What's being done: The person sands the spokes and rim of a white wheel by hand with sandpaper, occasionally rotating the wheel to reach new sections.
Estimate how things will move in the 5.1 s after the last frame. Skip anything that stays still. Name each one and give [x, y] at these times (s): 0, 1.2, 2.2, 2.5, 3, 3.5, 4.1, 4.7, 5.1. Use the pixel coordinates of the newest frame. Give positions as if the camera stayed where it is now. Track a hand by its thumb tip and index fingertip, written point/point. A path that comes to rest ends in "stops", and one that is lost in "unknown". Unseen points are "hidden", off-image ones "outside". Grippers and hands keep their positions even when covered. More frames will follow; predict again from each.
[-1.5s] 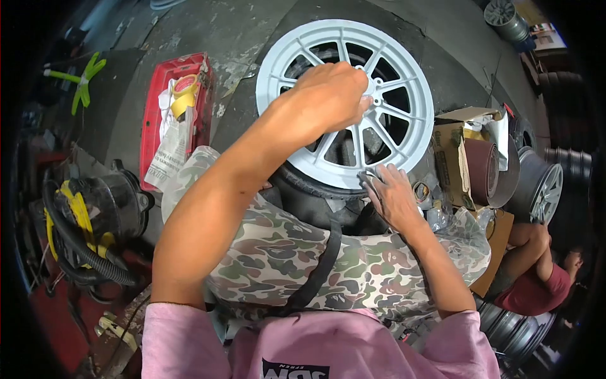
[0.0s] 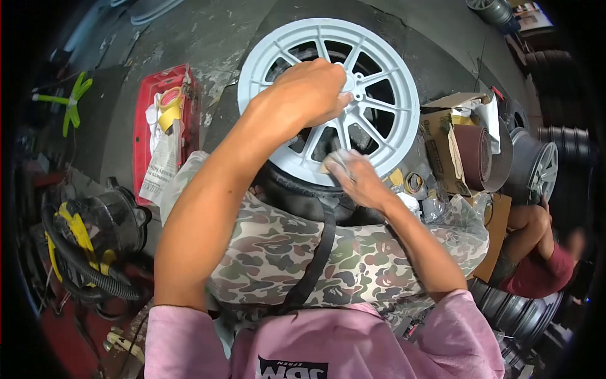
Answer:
white spoked wheel: [329, 100] [326, 100] [321, 101] stops
piece of sandpaper: [332, 164] [314, 154] [336, 131] [336, 133] [347, 152] [333, 132] [330, 134] [330, 132] [334, 135]
left hand: [347, 96]/[328, 94] [341, 96]/[325, 88] [343, 96]/[323, 90] [344, 95]/[324, 91] [334, 96]/[315, 92] [337, 96]/[318, 92] [342, 98]/[322, 92] stops
right hand: [334, 168]/[332, 165] [318, 153]/[319, 168] [337, 140]/[336, 125] [337, 143]/[340, 133] [346, 160]/[350, 156] [335, 140]/[337, 129] [336, 142]/[337, 131] stops

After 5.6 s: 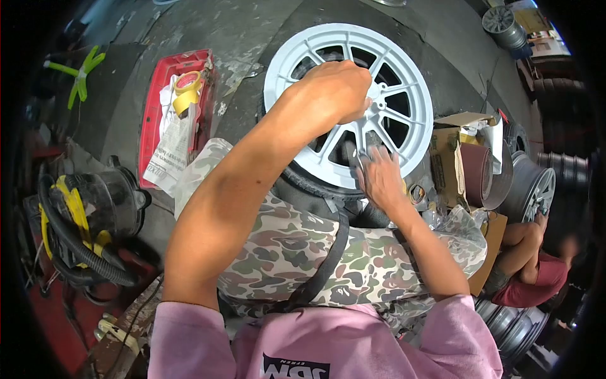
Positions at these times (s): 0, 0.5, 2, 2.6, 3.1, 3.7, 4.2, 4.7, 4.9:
piece of sandpaper: [359, 160] [361, 150] [369, 134] [368, 165] [350, 159] [350, 159] [366, 173] [362, 173] [331, 165]
left hand: [369, 103]/[349, 96] [365, 100]/[346, 94] [355, 99]/[341, 91] [354, 98]/[338, 92] [360, 99]/[344, 92] [365, 106]/[348, 100] [361, 106]/[344, 99] [358, 102]/[339, 97] [362, 107]/[343, 100]
right hand: [360, 172]/[364, 161] [361, 160]/[363, 148] [376, 147]/[369, 137] [364, 175]/[371, 171] [344, 165]/[344, 164] [346, 162]/[350, 165] [364, 184]/[364, 178] [364, 184]/[364, 176] [331, 172]/[333, 169]

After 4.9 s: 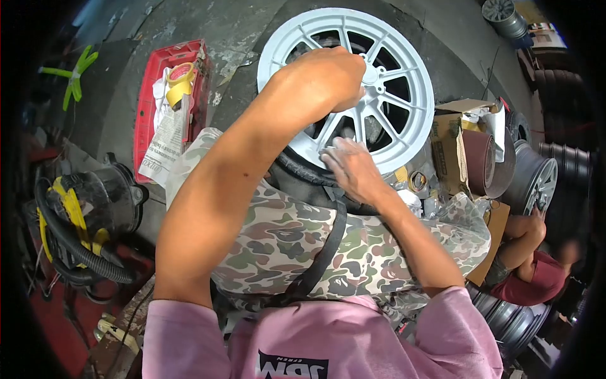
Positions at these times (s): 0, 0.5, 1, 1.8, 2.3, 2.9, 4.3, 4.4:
white spoked wheel: [346, 91] [343, 87] [342, 88] [342, 86] [344, 87] [349, 89] [374, 98] [373, 98]
piece of sandpaper: [329, 153] [329, 147] [346, 149] [342, 160] [328, 155] [346, 140] [334, 149] [348, 136]
left hand: [359, 91]/[340, 84] [359, 86]/[340, 79] [359, 83]/[341, 77] [358, 88]/[339, 81] [355, 84]/[338, 77] [358, 88]/[341, 79] [353, 100]/[336, 90] [349, 100]/[332, 91]
right hand: [329, 160]/[331, 156] [333, 143]/[331, 156] [343, 155]/[345, 153] [343, 168]/[339, 158] [331, 162]/[331, 156] [345, 139]/[337, 153] [330, 153]/[333, 158] [347, 138]/[344, 149]

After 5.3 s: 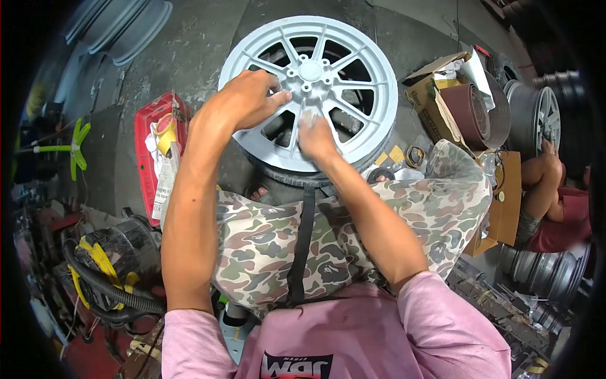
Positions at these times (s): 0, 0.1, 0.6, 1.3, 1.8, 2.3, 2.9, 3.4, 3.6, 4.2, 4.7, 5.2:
piece of sandpaper: [309, 117] [308, 124] [315, 107] [315, 108] [310, 117] [310, 134] [318, 114] [323, 121] [317, 114] [332, 110] [333, 135] [340, 140]
left hand: [287, 95]/[273, 92] [286, 95]/[271, 94] [288, 94]/[273, 93] [289, 92]/[277, 91] [290, 91]/[274, 93] [292, 96]/[282, 94] [293, 127]/[294, 121] [297, 120]/[297, 117] [298, 121]/[298, 117] [315, 166]/[315, 158] [311, 179]/[313, 161] [310, 166]/[306, 153]
right hand: [301, 119]/[304, 123] [299, 125]/[302, 129] [309, 105]/[301, 112] [309, 107]/[301, 116] [302, 121]/[300, 128] [313, 138]/[304, 148] [320, 117]/[319, 110] [323, 130]/[319, 118] [313, 124]/[310, 111] [335, 119]/[323, 107] [340, 143]/[326, 131] [342, 150]/[340, 143]

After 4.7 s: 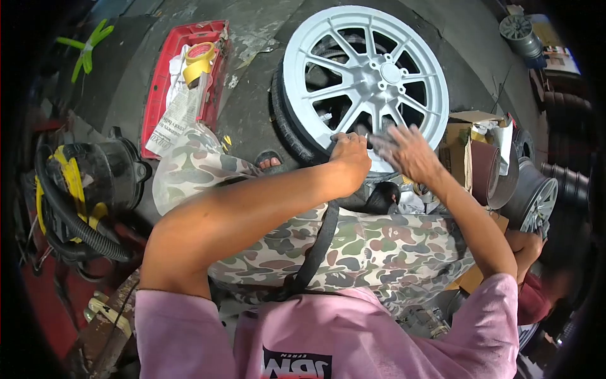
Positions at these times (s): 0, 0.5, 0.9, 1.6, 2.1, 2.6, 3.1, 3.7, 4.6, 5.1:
white spoked wheel: [366, 87] [366, 87] [365, 87] [367, 89] [367, 87] [371, 87] [373, 86] [370, 86] [374, 89] [391, 91]
piece of sandpaper: [379, 143] [385, 151] [379, 149] [358, 137] [376, 154] [387, 153] [383, 153] [378, 149] [436, 149] [465, 113]
left hand: [341, 176]/[348, 159] [345, 163]/[345, 148] [340, 166]/[341, 138] [324, 153]/[329, 138] [321, 153]/[323, 138] [318, 154]/[324, 138] [332, 157]/[337, 142] [347, 167]/[350, 150] [316, 16]/[304, 7] [313, 36]/[288, 35]
right hand: [382, 154]/[373, 136] [384, 163]/[381, 153] [376, 154]/[378, 153] [348, 145]/[353, 146] [371, 161]/[373, 158] [380, 157]/[382, 159] [387, 169]/[385, 160] [375, 154]/[383, 154] [441, 144]/[428, 150] [470, 111]/[457, 114]

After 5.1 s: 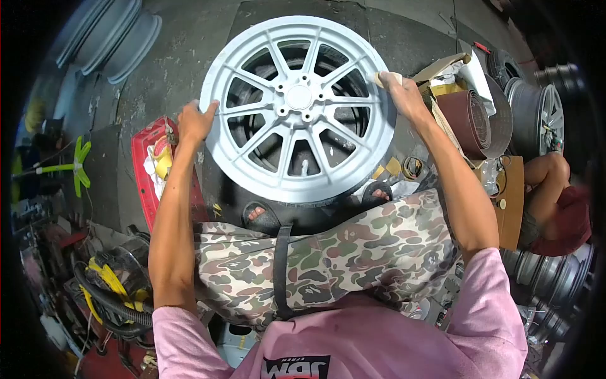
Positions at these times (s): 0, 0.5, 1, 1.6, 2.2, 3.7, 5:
white spoked wheel: [298, 107] [283, 114] [257, 124] [259, 124] [262, 123] [267, 123] [274, 118]
piece of sandpaper: [383, 79] [360, 141] [349, 161] [352, 159] [345, 168] [342, 132] [347, 148]
left hand: [218, 103]/[204, 111] [209, 101]/[198, 97] [224, 96]/[213, 93] [227, 98]/[216, 98] [228, 100]/[216, 101] [236, 102]/[225, 100] [239, 119]/[228, 114]
right hand: [382, 74]/[379, 84] [367, 153]/[358, 142] [354, 171]/[342, 160] [356, 173]/[344, 161] [347, 181]/[336, 164] [340, 139]/[346, 138] [350, 160]/[350, 155]

